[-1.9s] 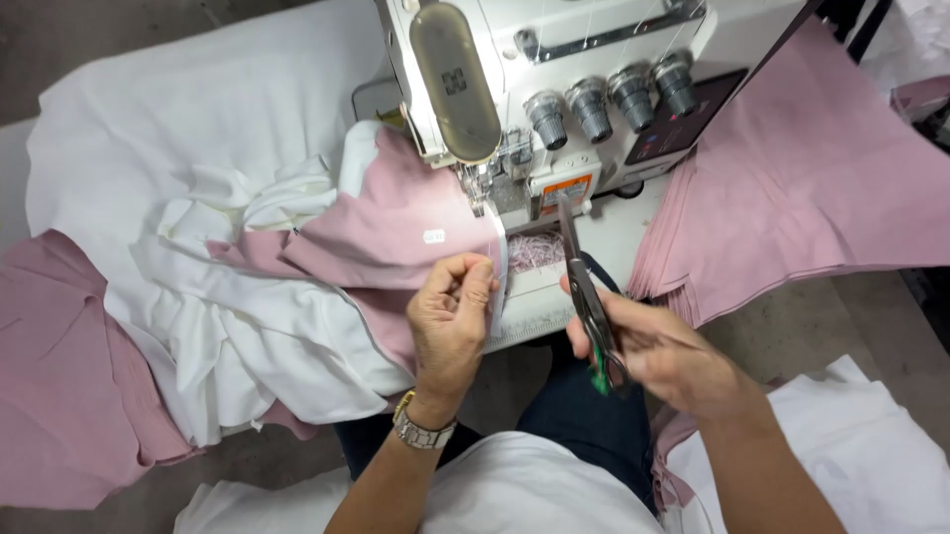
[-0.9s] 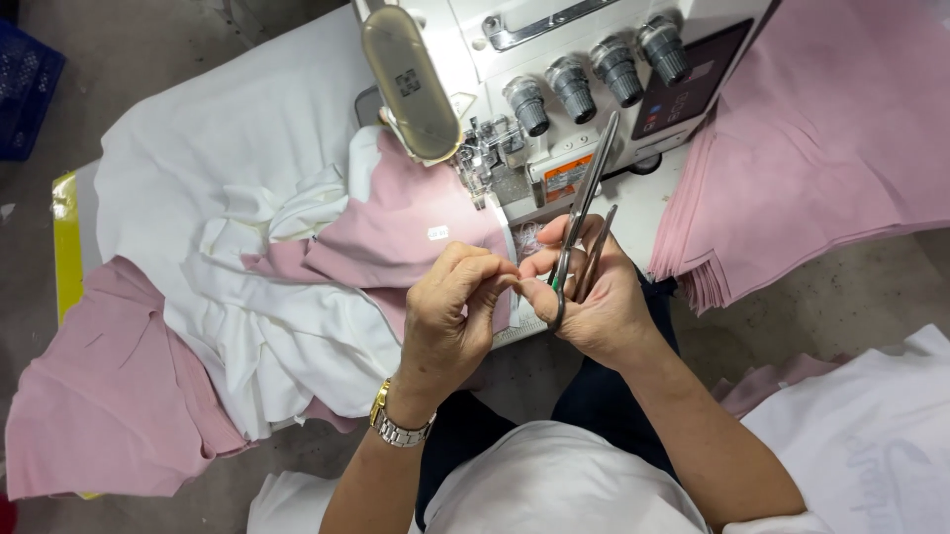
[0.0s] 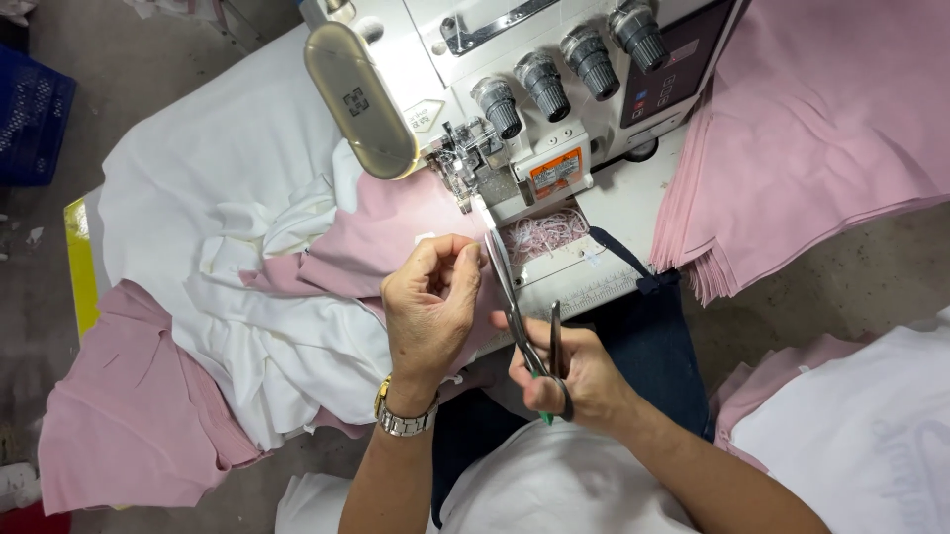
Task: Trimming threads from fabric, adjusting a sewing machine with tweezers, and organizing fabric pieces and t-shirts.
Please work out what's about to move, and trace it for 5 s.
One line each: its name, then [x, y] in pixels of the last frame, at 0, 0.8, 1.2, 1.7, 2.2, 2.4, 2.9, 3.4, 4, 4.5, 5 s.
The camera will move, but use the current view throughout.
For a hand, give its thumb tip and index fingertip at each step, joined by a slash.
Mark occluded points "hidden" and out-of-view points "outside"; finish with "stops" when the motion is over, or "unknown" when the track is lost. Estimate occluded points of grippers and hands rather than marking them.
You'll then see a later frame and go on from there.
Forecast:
black scissors with green-wrapped handle: [518, 323] [516, 307] [631, 314] [789, 88] [773, 95] stops
metal tweezers: [555, 341] [540, 341] [654, 210] [788, 57] [862, 129] [734, 211] [468, 288] [457, 282] [452, 285] stops
left hand: [469, 249]/[475, 256] [485, 245]/[494, 246] [491, 247]/[499, 245] [424, 262]/[432, 258] [314, 249]/[323, 249] [356, 244]/[369, 244] [407, 196]/[419, 186] [413, 201]/[426, 186] [413, 204]/[426, 196] stops
right hand: [534, 396]/[493, 320] [487, 391]/[499, 279] [589, 352]/[618, 340] [740, 129]/[790, 103] [885, 83]/[836, 108] [691, 213]/[687, 204] [430, 268]/[431, 243] [413, 258]/[407, 234] [410, 261]/[396, 240] [411, 265]/[405, 239] [406, 265]/[392, 244]

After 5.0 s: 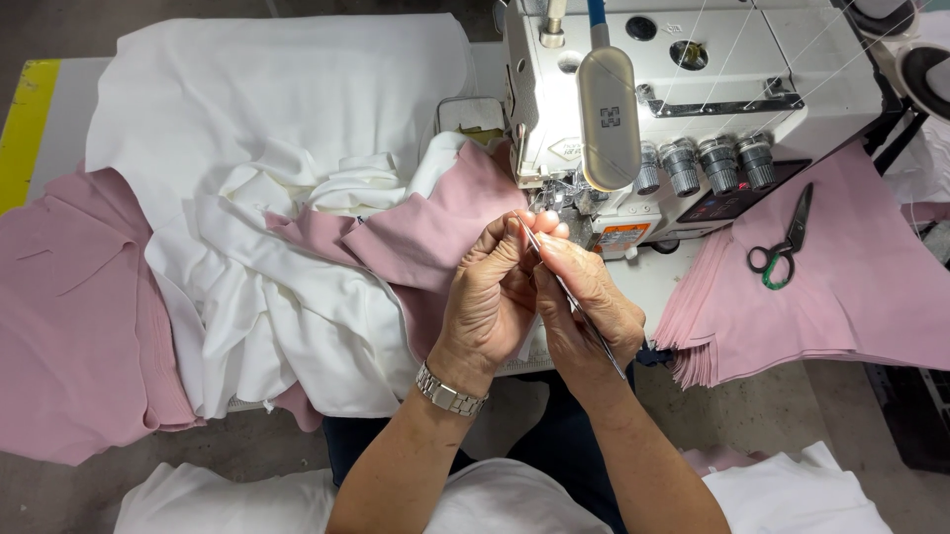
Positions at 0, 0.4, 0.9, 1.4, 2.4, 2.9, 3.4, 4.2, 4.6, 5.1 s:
metal tweezers: [576, 303] [580, 294] [585, 290] [575, 281] [571, 277] [571, 277] [566, 276] [567, 279] [561, 271] [562, 270]
left hand: [515, 223]/[527, 217] [504, 230]/[516, 209] [454, 140]/[438, 96] [500, 185]/[483, 109] [499, 204]/[506, 137] [501, 204]/[508, 142] [503, 205]/[507, 154] [511, 201]/[517, 139] stops
right hand: [534, 268]/[541, 246] [543, 262]/[553, 243] [561, 249]/[559, 233] [552, 239]/[554, 227] [553, 233]/[551, 226] stops

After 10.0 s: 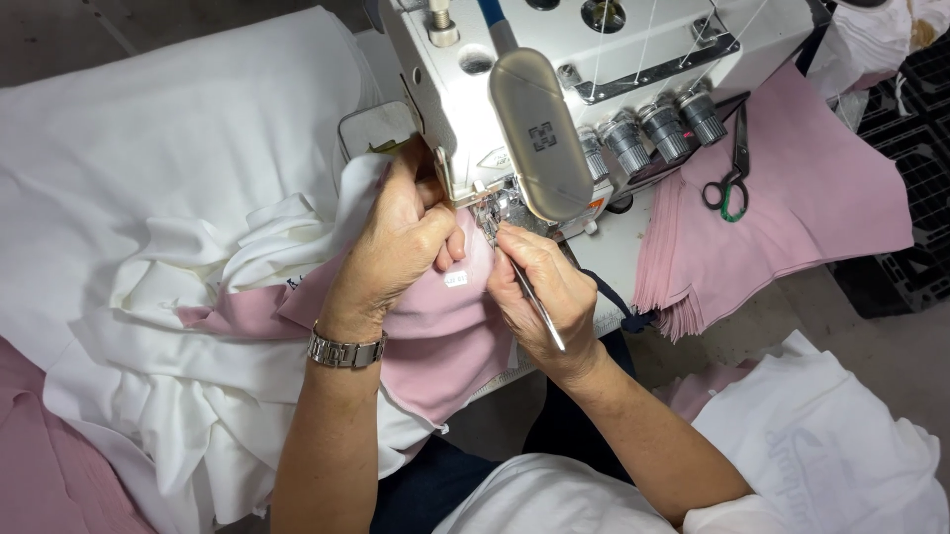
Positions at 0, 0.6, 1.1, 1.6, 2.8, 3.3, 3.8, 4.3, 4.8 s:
metal tweezers: [528, 294] [531, 299] [539, 306] [523, 284] [508, 277] [542, 388] [508, 339] [478, 319] [412, 274]
left hand: [448, 216]/[446, 146] [445, 225]/[443, 160] [454, 217]/[444, 157] [443, 217]/[443, 155] [436, 206]/[425, 132] [482, 336]/[483, 316] [485, 307]/[488, 292] [492, 333]/[486, 293] [407, 286]/[419, 263]
right hand: [500, 248]/[496, 236] [505, 255]/[502, 241] [508, 264]/[508, 245] [490, 243]/[499, 236] [485, 231]/[487, 220] [501, 349]/[511, 325] [513, 401]/[531, 340] [495, 386]/[488, 362] [486, 367]/[481, 340]

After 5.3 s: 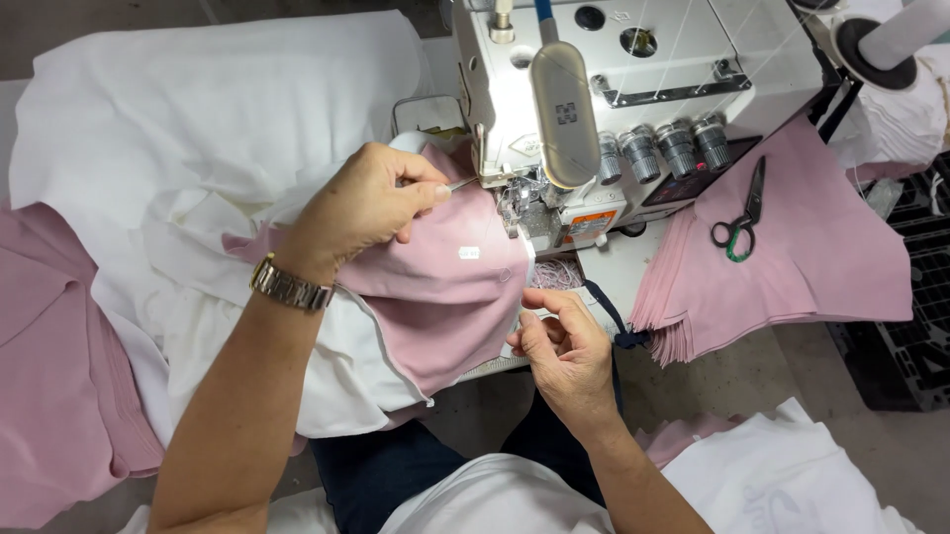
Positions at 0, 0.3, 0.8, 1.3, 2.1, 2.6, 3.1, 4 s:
metal tweezers: [450, 187] [450, 185] [467, 190] [479, 182] [477, 182] [455, 164] [376, 125] [328, 139]
left hand: [429, 196]/[444, 195] [432, 191]/[441, 192] [449, 195]/[457, 194] [466, 185]/[463, 182] [474, 193]/[469, 189] [461, 173]/[455, 162] [376, 126]/[371, 120] [331, 133]/[328, 139]

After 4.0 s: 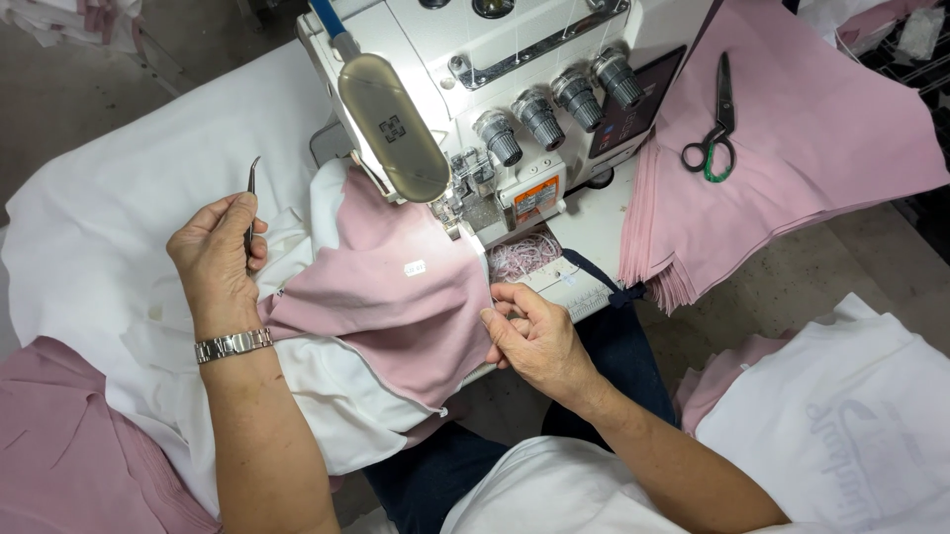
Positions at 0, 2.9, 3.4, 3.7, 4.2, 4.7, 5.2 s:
metal tweezers: [251, 200] [834, 321] hidden hidden hidden hidden hidden
white t-shirt with pink sleeves: [327, 323] [327, 323] [327, 323] [327, 323] [275, 363] [274, 348] [296, 337]
right hand: [484, 318]/[484, 299] [812, 327]/[819, 328] outside unknown

